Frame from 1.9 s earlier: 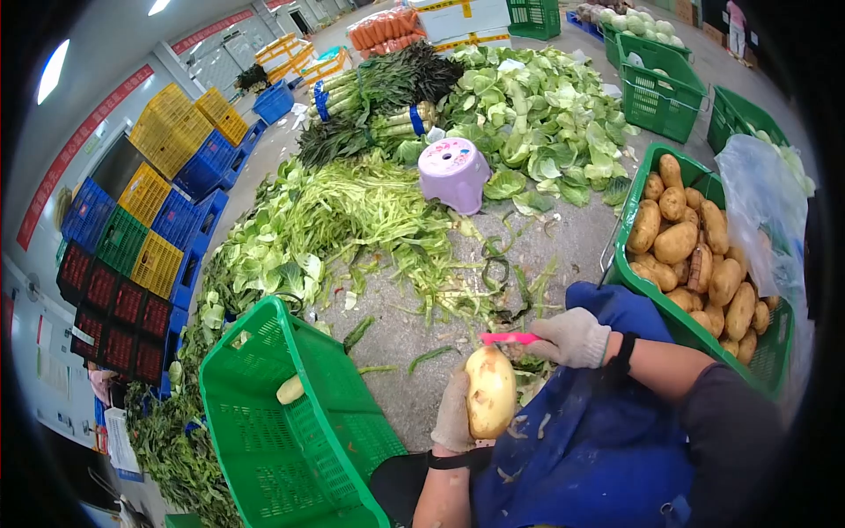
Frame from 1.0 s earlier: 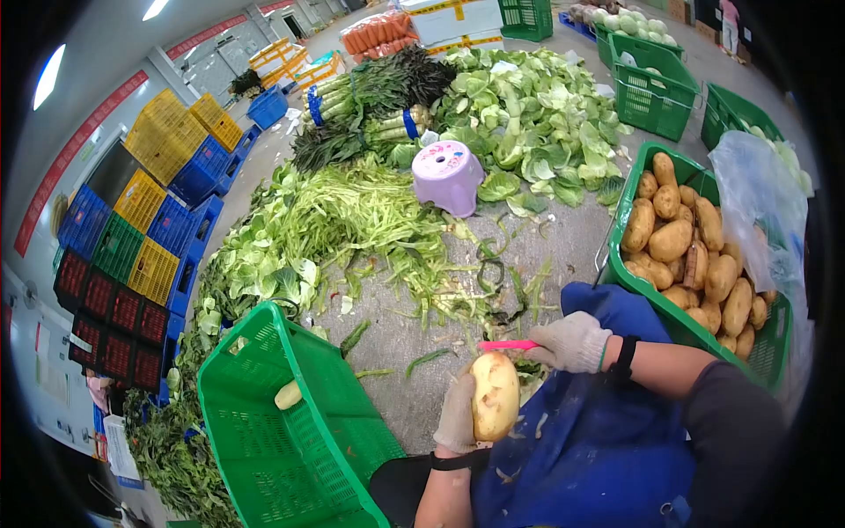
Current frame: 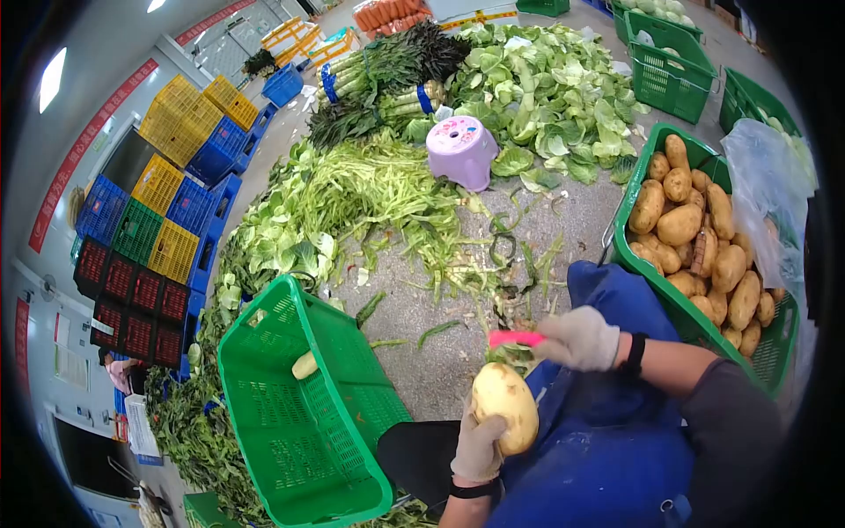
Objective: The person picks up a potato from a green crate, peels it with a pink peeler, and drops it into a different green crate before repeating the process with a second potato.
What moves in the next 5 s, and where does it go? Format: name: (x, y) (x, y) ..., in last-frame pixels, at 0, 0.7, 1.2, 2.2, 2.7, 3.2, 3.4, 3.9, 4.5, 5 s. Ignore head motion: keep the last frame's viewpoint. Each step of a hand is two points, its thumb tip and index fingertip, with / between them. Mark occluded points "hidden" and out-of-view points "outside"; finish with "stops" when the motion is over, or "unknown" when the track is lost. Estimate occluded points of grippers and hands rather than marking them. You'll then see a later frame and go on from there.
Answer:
large partly peeled potato: (506, 408) (480, 410) (489, 406) (496, 411) (494, 406) (496, 411) (494, 412) (501, 408) stops
pink peeler: (518, 338) (510, 375) (501, 424) (506, 343) (508, 422) (512, 366) (510, 351) (508, 404) (513, 380) (514, 374)
left hand: (502, 420)/(499, 374) (440, 403)/(496, 384) (450, 400)/(496, 382) (454, 401)/(501, 379) (454, 400)/(497, 378) (452, 404)/(498, 378) (451, 404)/(499, 383) (461, 401)/(501, 379) (467, 404)/(501, 381) (476, 411)/(498, 380)
right hand: (534, 360)/(548, 348) (527, 402)/(536, 389) (521, 410)/(532, 392) (522, 367)/(535, 358) (526, 409)/(540, 392) (528, 383)/(542, 370) (526, 378)/(540, 368) (529, 400)/(543, 385) (532, 393)/(543, 379) (533, 394)/(544, 379)

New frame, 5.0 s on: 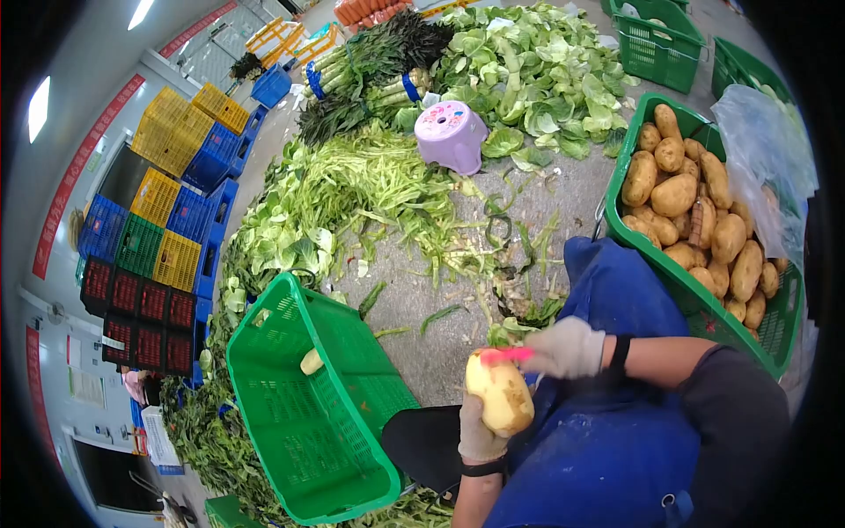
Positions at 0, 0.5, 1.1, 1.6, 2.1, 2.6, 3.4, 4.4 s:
large partly peeled potato: (499, 392) (503, 397) (493, 403) (506, 418) (517, 425) (500, 427) (501, 427) (505, 401)
pink peeler: (508, 355) (511, 379) (513, 348) (515, 353) (528, 362) (517, 366) (517, 353) (511, 366)
left hand: (470, 395)/(493, 363) (479, 403)/(496, 366) (507, 419)/(465, 376) (501, 435)/(492, 381) (502, 440)/(505, 387) (465, 442)/(501, 392) (442, 423)/(514, 388) (466, 388)/(499, 371)
right hand: (528, 375)/(540, 359) (531, 377)/(546, 363) (533, 374)/(546, 364) (536, 373)/(549, 364) (551, 385)/(564, 371) (540, 390)/(544, 390) (534, 375)/(541, 376) (536, 384)/(551, 368)

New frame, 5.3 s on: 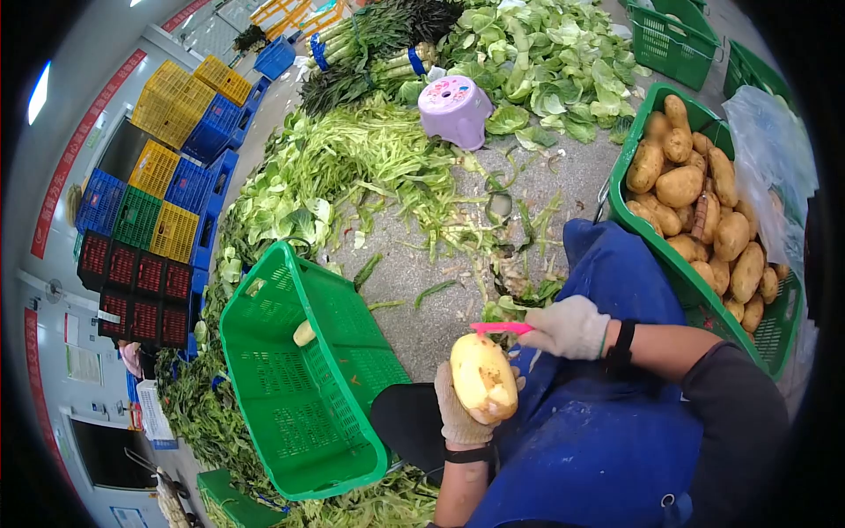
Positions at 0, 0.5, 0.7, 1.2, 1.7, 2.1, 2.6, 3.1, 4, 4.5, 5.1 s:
large partly peeled potato: (483, 378) (487, 379) (489, 378) (479, 352) (483, 350) (480, 358) (485, 358) (472, 353) (488, 357) (429, 274) (441, 277)
pink peeler: (503, 327) (505, 330) (505, 364) (520, 299) (508, 360) (506, 323) (506, 317) (515, 312) (509, 352) (440, 198) (442, 247)
left hand: (443, 365)/(489, 347) (446, 367)/(490, 348) (444, 366)/(490, 347) (450, 373)/(459, 341) (461, 370)/(491, 340) (461, 373)/(490, 348) (465, 374)/(492, 350) (460, 381)/(479, 346) (491, 380)/(483, 338) (412, 282)/(429, 258) (432, 281)/(439, 262)
right hand: (523, 355)/(539, 342) (523, 361)/(539, 347) (527, 372)/(539, 358) (524, 323)/(507, 326) (530, 354)/(538, 339) (527, 358)/(540, 342) (527, 341)/(541, 328) (535, 342)/(536, 351) (529, 344)/(537, 330) (455, 225)/(465, 219) (458, 239)/(467, 234)

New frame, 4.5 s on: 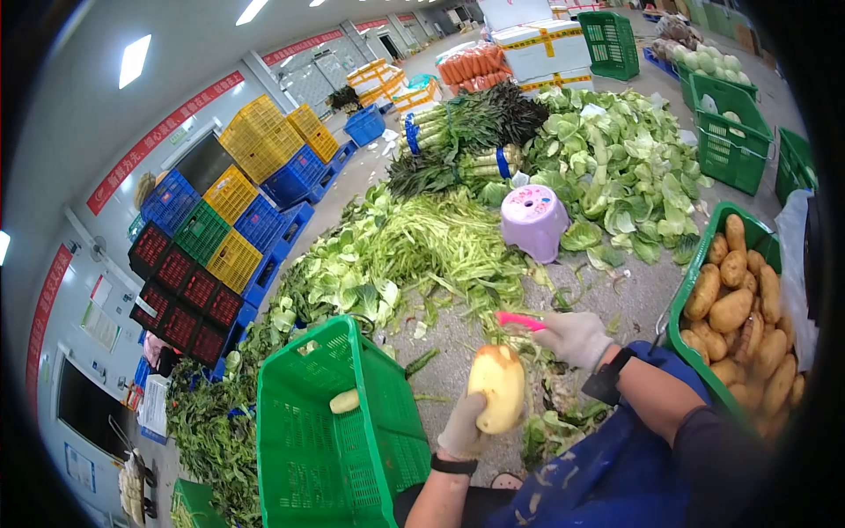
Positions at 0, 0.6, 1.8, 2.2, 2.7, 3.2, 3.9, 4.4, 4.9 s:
pink peeler: (522, 321) (511, 363) (515, 352) (522, 346) (523, 342) (520, 343) (511, 366) (515, 359) (520, 357)
left hand: (481, 394)/(499, 372) (496, 393)/(504, 376) (483, 394)/(497, 378) (491, 395)/(501, 379) (479, 392)/(504, 380) (481, 388)/(508, 380) (472, 383)/(501, 373) (508, 405)/(498, 373) (514, 413)/(493, 373)
right hand: (531, 349)/(539, 342) (529, 359)/(536, 354) (530, 356)/(538, 357) (532, 365)/(544, 364) (531, 362)/(539, 364) (528, 367)/(538, 366) (524, 380)/(530, 379) (528, 376)/(537, 375) (532, 372)/(539, 370)

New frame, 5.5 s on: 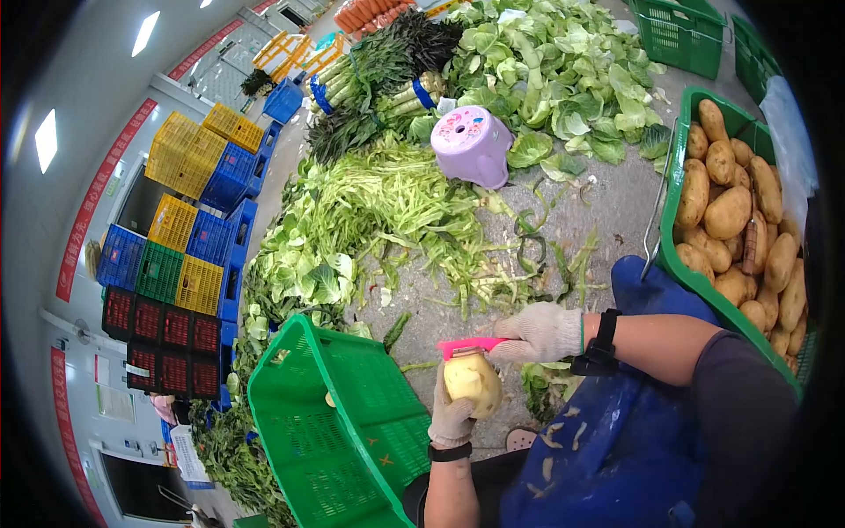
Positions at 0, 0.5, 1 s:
pink peeler: (471, 345) (469, 339) (473, 322)
left hand: (473, 403)/(462, 353) (431, 378)/(464, 348) (428, 379)/(466, 350)

